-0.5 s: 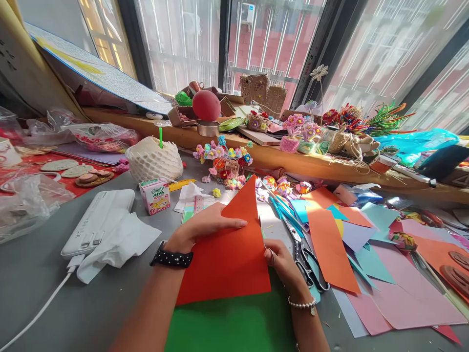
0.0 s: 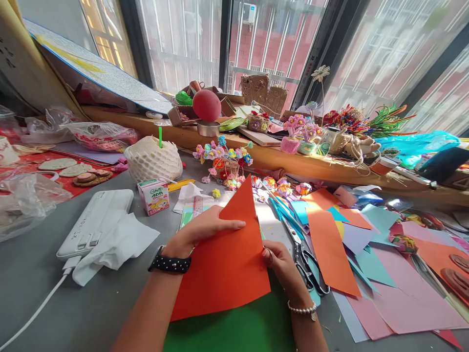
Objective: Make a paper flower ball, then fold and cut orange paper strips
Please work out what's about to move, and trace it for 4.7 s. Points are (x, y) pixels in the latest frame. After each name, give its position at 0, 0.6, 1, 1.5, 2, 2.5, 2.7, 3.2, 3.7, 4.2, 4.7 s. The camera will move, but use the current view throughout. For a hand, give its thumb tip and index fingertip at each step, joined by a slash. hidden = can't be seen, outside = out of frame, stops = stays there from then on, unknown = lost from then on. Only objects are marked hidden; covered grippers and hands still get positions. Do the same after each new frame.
orange paper square: (228, 260) (225, 264) (224, 264) (228, 264) (229, 267) (232, 269) (231, 271) (232, 277) (229, 270) stops
left hand: (247, 224)/(242, 226) (244, 226)/(241, 227) (245, 225)/(243, 226) (249, 224)/(245, 225) (248, 230)/(243, 232) (250, 230)/(243, 233) (250, 230)/(244, 233) (252, 238)/(245, 240) (248, 232)/(242, 235) stops
right hand: (262, 250)/(264, 266) (261, 250)/(263, 267) (262, 248)/(263, 267) (263, 248)/(264, 267) (268, 260)/(253, 272) (269, 253)/(254, 269) (269, 252)/(257, 269) (274, 255)/(258, 271) (272, 262)/(258, 272) (269, 262)/(249, 270) (269, 263)/(249, 270)

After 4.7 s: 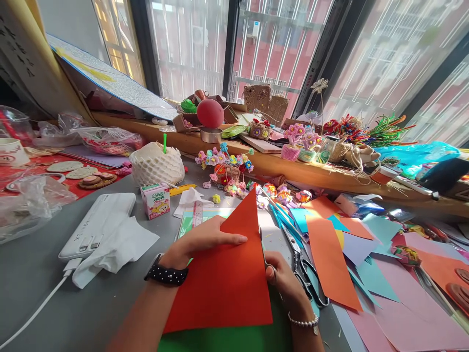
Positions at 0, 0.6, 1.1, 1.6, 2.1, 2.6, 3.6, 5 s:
small silver scissors: (264, 255) (266, 256) (269, 257) (274, 259) (275, 257) (274, 259) (276, 257) (271, 257)
right hand: (267, 269)/(248, 277) (267, 267)/(251, 280) (270, 260)/(253, 266) (272, 257)/(262, 275) (272, 255)/(262, 274) (270, 257)/(255, 271) (272, 252)/(258, 272) (269, 252)/(245, 262)

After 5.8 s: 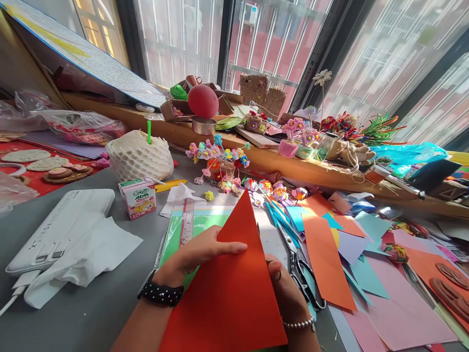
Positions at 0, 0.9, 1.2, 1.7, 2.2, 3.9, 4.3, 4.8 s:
orange paper square: (232, 291) (227, 285) (214, 267) (220, 250) (220, 245) (218, 240) (238, 231) (212, 217)
small silver scissors: (274, 268) (269, 243) (285, 236) (280, 232) (283, 237) hidden hidden (258, 234)
left hand: (248, 246)/(248, 244) (244, 239)/(243, 240) (230, 221)/(230, 220) (225, 210)/(225, 207) (222, 207)/(222, 205) (208, 200)/(207, 200) (223, 209)/(213, 198) (220, 211)/(225, 199)
right hand: (275, 264)/(245, 268) (277, 244)/(264, 264) (280, 232)/(272, 240) (273, 235)/(272, 252) (270, 235)/(267, 236) (273, 233)/(267, 227) (261, 233)/(259, 242) (209, 218)/(218, 230)

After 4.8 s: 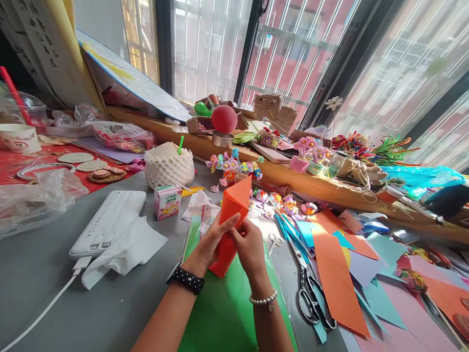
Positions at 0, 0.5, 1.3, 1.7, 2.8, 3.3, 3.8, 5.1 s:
orange paper square: (232, 223) (233, 215) (260, 218) (255, 209) (236, 225) (252, 224) (250, 221) (244, 231)
left hand: (241, 218)/(243, 208) (223, 208)/(227, 203) (246, 226)/(241, 200) (236, 213)/(238, 207) (230, 211)/(239, 209) (223, 209)/(223, 206) (219, 207)/(218, 201) (240, 218)/(245, 214)
right hand: (229, 224)/(237, 236) (256, 224)/(256, 232) (262, 230)/(261, 218) (273, 234)/(271, 221) (252, 258)/(240, 233) (287, 237)/(288, 229) (286, 238)/(286, 225) (268, 235)/(265, 219)

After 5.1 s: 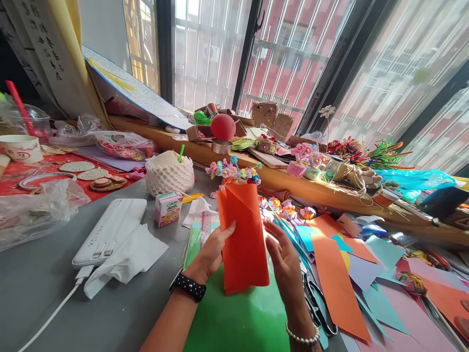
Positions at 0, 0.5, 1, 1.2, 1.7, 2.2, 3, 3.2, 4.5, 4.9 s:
orange paper square: (243, 238) (252, 258) (254, 269) (254, 268) (255, 268) (257, 270) (291, 229) (295, 231) (300, 243) (292, 237)
left hand: (239, 224)/(244, 221) (252, 238)/(257, 232) (255, 243)/(261, 237) (257, 245)/(262, 240) (252, 233)/(260, 231) (249, 219)/(251, 213) (293, 173)/(287, 174) (294, 175)/(289, 178) (287, 177)/(285, 183) (282, 178)/(281, 181)
right hand: (266, 241)/(264, 225) (270, 219)/(265, 217) (268, 223)/(261, 220) (268, 225)/(263, 221) (265, 225)/(264, 220) (265, 228)/(264, 220) (317, 197)/(311, 186) (317, 199)/(311, 189) (326, 196)/(314, 192) (320, 193)/(311, 190)

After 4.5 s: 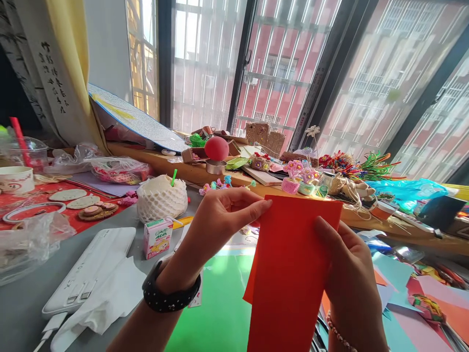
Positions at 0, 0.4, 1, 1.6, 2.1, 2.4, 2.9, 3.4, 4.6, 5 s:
orange paper square: (290, 276) (283, 268) (280, 252) (273, 244) (272, 259) (271, 279) (272, 286) (264, 276) (255, 257) (255, 244)
left hand: (271, 205)/(271, 210) (268, 205)/(268, 207) (267, 218)/(264, 224) (266, 203)/(265, 204) (261, 206)/(259, 206) (262, 221)/(263, 222) (267, 227)/(274, 228) (258, 218)/(263, 221) (242, 221)/(242, 228) (235, 220)/(241, 228)
right hand: (314, 220)/(304, 214) (309, 217)/(301, 212) (311, 215)/(309, 213) (301, 220)/(303, 215) (305, 219)/(305, 217) (284, 229)/(287, 230) (273, 235)/(273, 238) (265, 230)/(264, 233) (256, 234)/(254, 238) (260, 233)/(259, 237)

